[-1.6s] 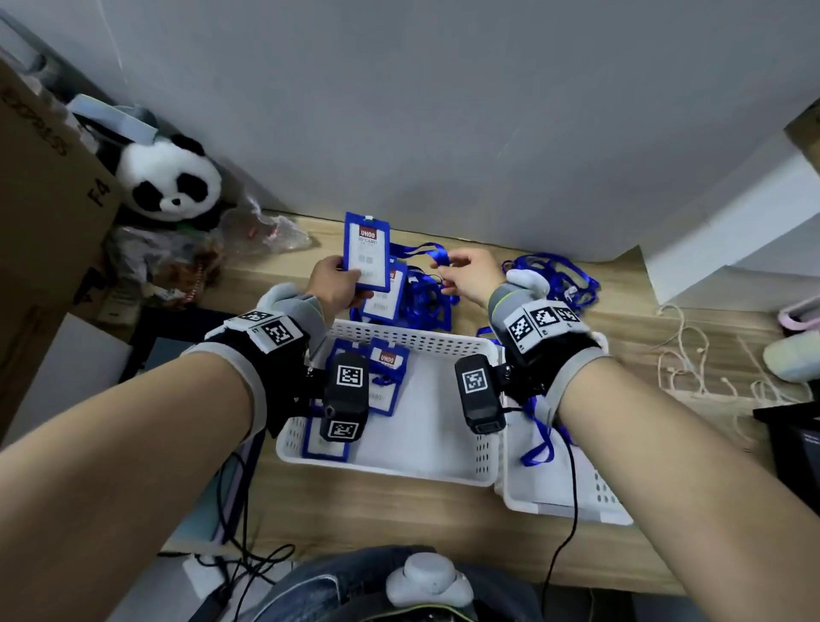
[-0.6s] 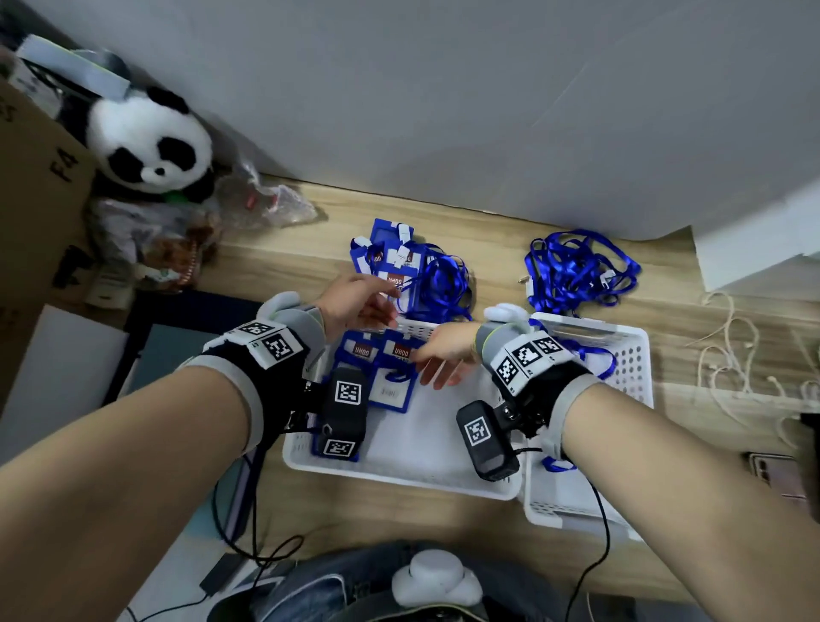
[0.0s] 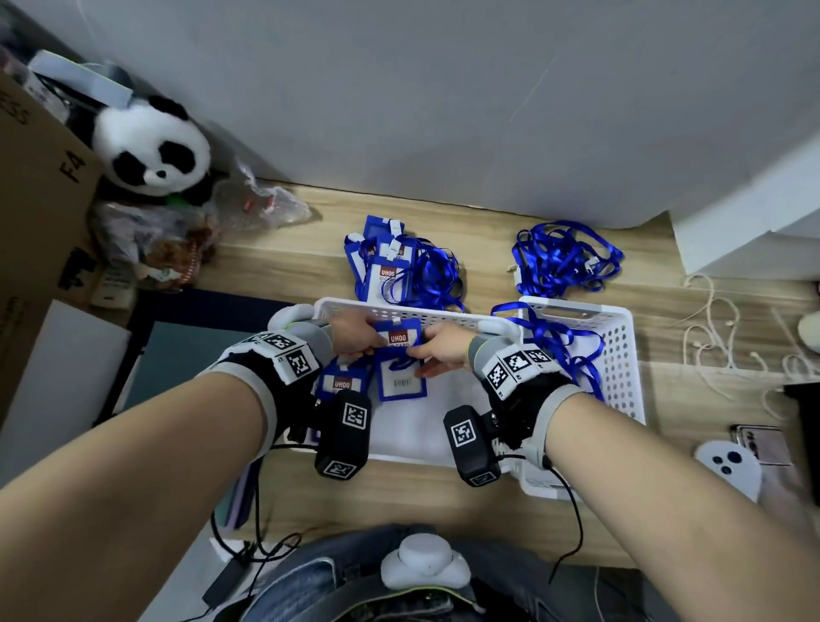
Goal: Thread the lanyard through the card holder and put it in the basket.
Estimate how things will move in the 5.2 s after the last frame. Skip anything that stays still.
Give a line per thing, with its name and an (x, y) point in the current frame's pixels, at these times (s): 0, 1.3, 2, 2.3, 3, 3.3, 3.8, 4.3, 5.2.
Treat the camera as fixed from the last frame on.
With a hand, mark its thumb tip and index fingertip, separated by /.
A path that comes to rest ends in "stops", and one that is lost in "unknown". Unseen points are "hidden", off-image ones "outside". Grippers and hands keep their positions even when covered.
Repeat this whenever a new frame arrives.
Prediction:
blue card holder: (400, 360) (452, 332) (452, 319) (423, 327) (410, 321) (409, 341) (415, 338) (413, 337) (419, 348)
blue lanyard with white clip: (402, 363) (502, 262) (469, 346) (489, 338) (466, 377) (469, 372) (469, 375) (469, 374) (469, 364)
left hand: (387, 338)/(386, 335) (447, 332)/(465, 299) (450, 317)/(467, 305) (425, 321)/(435, 304) (408, 319)/(413, 301) (446, 328)/(432, 325) (452, 321)/(442, 326) (446, 318)/(438, 324) (453, 336)/(458, 327)
right hand: (409, 350)/(408, 349) (510, 287)/(503, 290) (484, 257)/(441, 286) (496, 272)/(505, 293) (475, 292)/(475, 309) (466, 298)/(460, 301) (469, 303)/(475, 317) (467, 303)/(469, 314) (490, 256)/(476, 267)

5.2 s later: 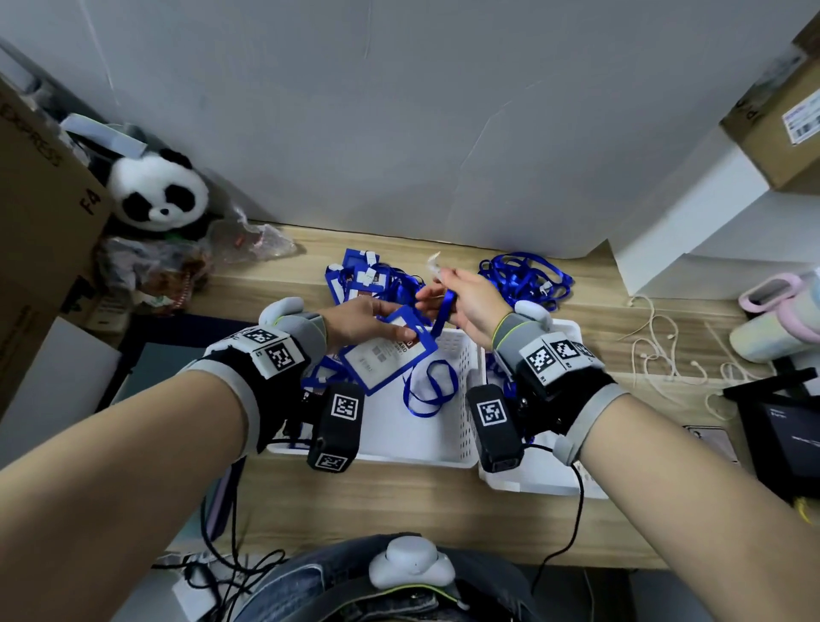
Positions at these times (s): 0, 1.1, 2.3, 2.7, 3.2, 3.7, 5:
blue card holder: (387, 350) (427, 296) (454, 309) (434, 332) (432, 349) (415, 350) (392, 353)
blue lanyard with white clip: (433, 365) (430, 359) (514, 364) (509, 352) hidden hidden hidden
blue lanyard with white clip: hidden hidden hidden (506, 384) (516, 359) (471, 306) (443, 302)
left hand: (415, 335)/(419, 328) (445, 271)/(444, 270) (462, 286)/(454, 290) (444, 306)/(439, 311) (453, 329)/(452, 328) (440, 333)/(437, 335) (416, 332)/(419, 325)
right hand: (443, 268)/(432, 277) (453, 306)/(452, 306) (496, 334)/(505, 354) (486, 402)/(493, 399) (501, 334)/(502, 333) (452, 315)/(467, 312) (420, 312)/(424, 317)

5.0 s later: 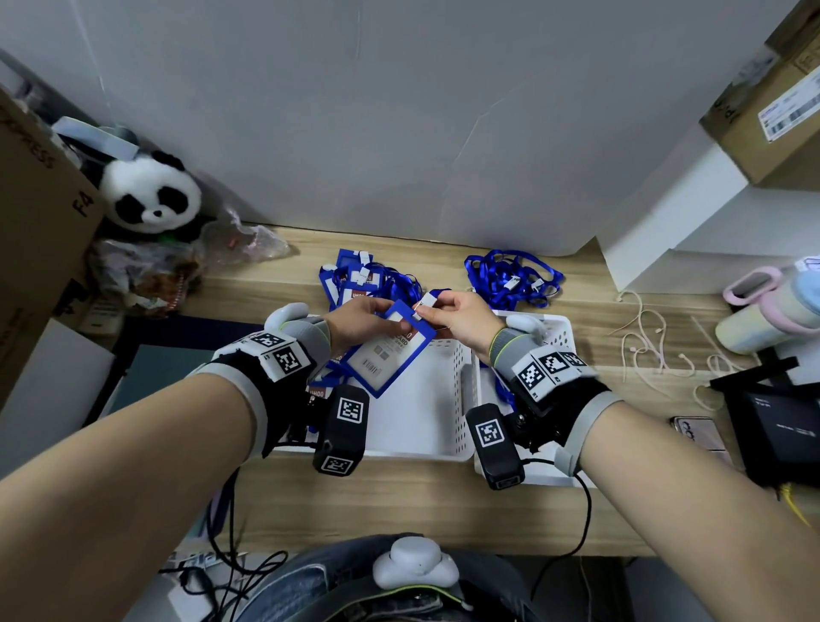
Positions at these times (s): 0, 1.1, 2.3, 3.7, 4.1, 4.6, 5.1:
blue card holder: (387, 349) (380, 350) (392, 306) (349, 268) (352, 282) stops
blue lanyard with white clip: (436, 298) (442, 299) (444, 307) (388, 287) (397, 292) stops
blue card holder: hidden hidden (336, 357) (336, 357) (336, 357) (332, 371) (368, 346)
blue lanyard with white clip: hidden hidden hidden hidden (343, 361) (328, 368) (369, 347)
left hand: (410, 328)/(413, 321) (415, 315)/(411, 316) (401, 301)/(400, 298) (338, 285)/(339, 272) (327, 286)/(338, 277) (327, 334)/(339, 337) (364, 331)/(364, 333)
right hand: (413, 308)/(418, 313) (419, 311)/(409, 308) (426, 320)/(426, 278) (400, 277)/(404, 271) (364, 320)/(360, 335) (331, 387)/(333, 389) (395, 325)/(395, 324)

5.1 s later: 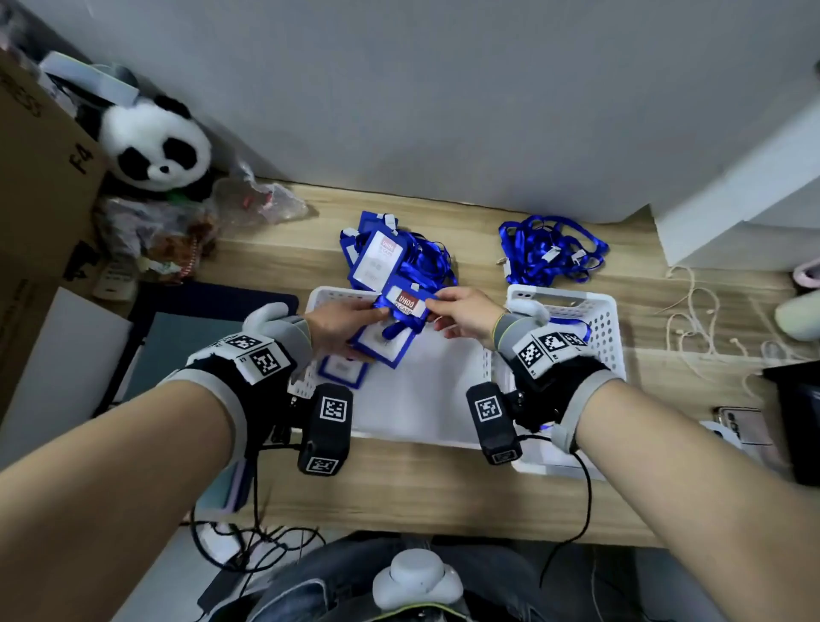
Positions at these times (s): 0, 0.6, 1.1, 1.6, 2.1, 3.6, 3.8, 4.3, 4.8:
blue card holder: (395, 322) (446, 296) (413, 304) (423, 314) (411, 305) (404, 321) (399, 319) (388, 330) (402, 335)
blue lanyard with white clip: (398, 327) (459, 297) (499, 299) (449, 343) (450, 370) (461, 372) (462, 372) (462, 368) (458, 360)
left hand: (393, 309)/(392, 310) (447, 291)/(432, 276) (410, 294)/(402, 290) (419, 313)/(450, 300) (404, 300)/(414, 284) (441, 306)/(427, 311) (437, 303)/(416, 303) (425, 311)/(409, 295) (438, 317)/(450, 282)
right hand: (426, 302)/(425, 301) (484, 297)/(484, 295) (515, 260)/(511, 272) (438, 276)/(429, 290) (450, 265)/(433, 280) (452, 286)/(454, 297) (453, 280)/(449, 292) (454, 277)/(445, 283) (463, 248)/(459, 265)

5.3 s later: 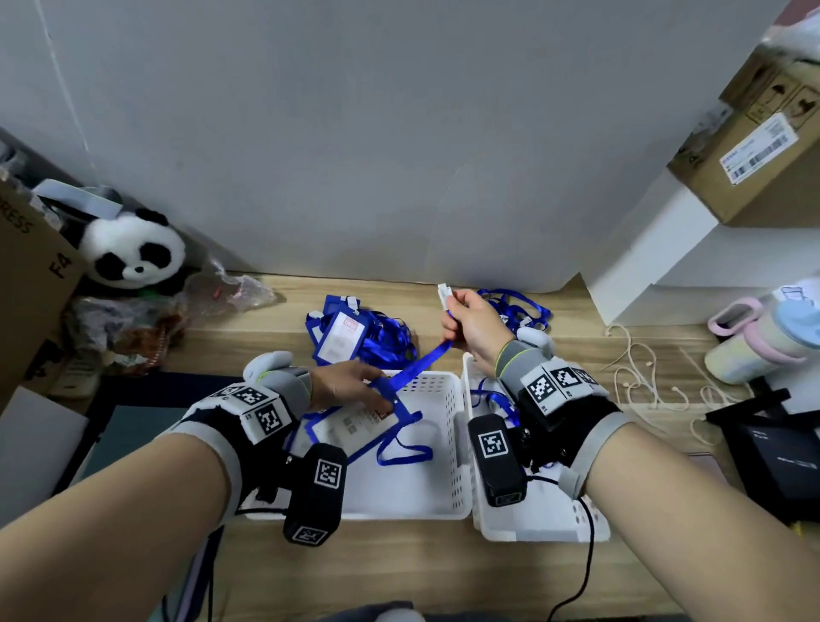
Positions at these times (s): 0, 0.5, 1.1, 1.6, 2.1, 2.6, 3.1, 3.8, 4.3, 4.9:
blue card holder: (359, 421) (384, 374) (402, 347) (418, 354) (423, 366) (435, 391) (434, 400) (438, 404) (453, 399) (446, 399)
blue lanyard with white clip: (415, 372) (429, 378) (497, 294) (499, 303) (505, 310) hidden hidden hidden hidden hidden
blue lanyard with white clip: hidden hidden (507, 431) (507, 431) (507, 431) (510, 428) (509, 428) (512, 430) (521, 399) (521, 407)
left hand: (389, 408)/(394, 398) (417, 356)/(407, 345) (406, 313)/(403, 308) (428, 335)/(416, 326) (435, 351)/(428, 345) (446, 375)/(443, 370) (446, 383)/(443, 376) (452, 386)/(446, 380) (472, 381)/(473, 377) (464, 384)/(465, 380)
right hand: (449, 299)/(446, 302) (401, 391)/(393, 374) (497, 272)/(487, 277) (502, 294)/(506, 291) (507, 325)/(499, 327) (508, 410)/(499, 403) (504, 412)/(512, 416) (516, 409)/(522, 414) (497, 348)/(488, 350) (519, 350)/(519, 366)

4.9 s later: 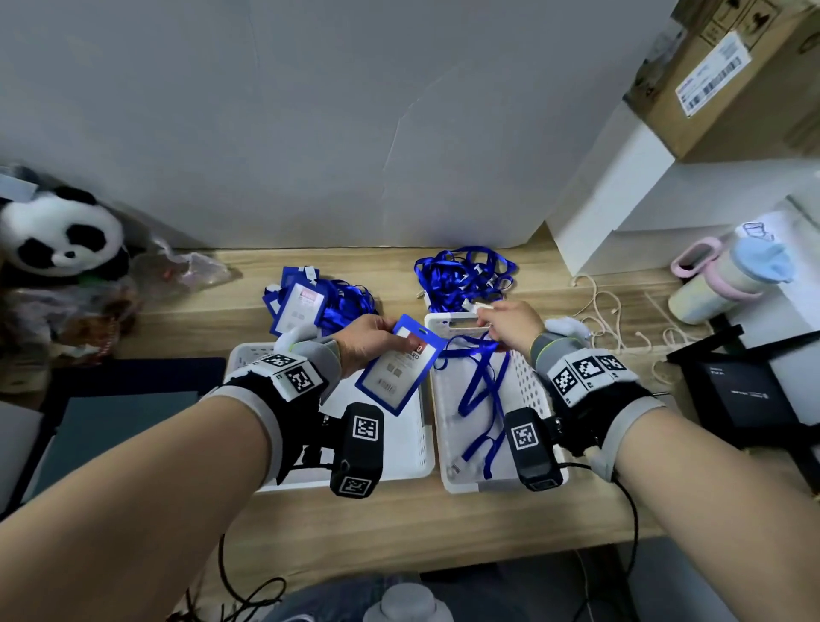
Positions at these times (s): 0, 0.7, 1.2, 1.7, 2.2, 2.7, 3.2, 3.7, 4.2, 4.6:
blue card holder: (401, 364) (361, 376) (337, 393) (340, 399) (337, 392) (328, 394) (333, 398) (341, 326) (334, 263) (283, 257)
blue lanyard with white clip: (480, 365) (463, 368) (453, 381) (457, 385) (454, 386) (439, 390) (439, 392) (439, 355) (402, 288) (335, 266)
left hand: (419, 348)/(419, 344) (382, 359)/(385, 353) (365, 374)/(370, 368) (365, 388)/(374, 381) (368, 378)/(371, 366) (358, 374)/(354, 367) (362, 373)/(360, 370) (325, 338)/(328, 325) (318, 280)/(328, 269) (269, 283)/(277, 263)
right hand: (476, 309)/(475, 325) (414, 324)/(413, 332) (378, 357)/(380, 361) (379, 368)/(379, 373) (378, 370)/(375, 368) (368, 358)/(367, 363) (375, 350)/(375, 364) (392, 338)/(399, 330) (394, 235)/(378, 253) (357, 250)/(346, 244)

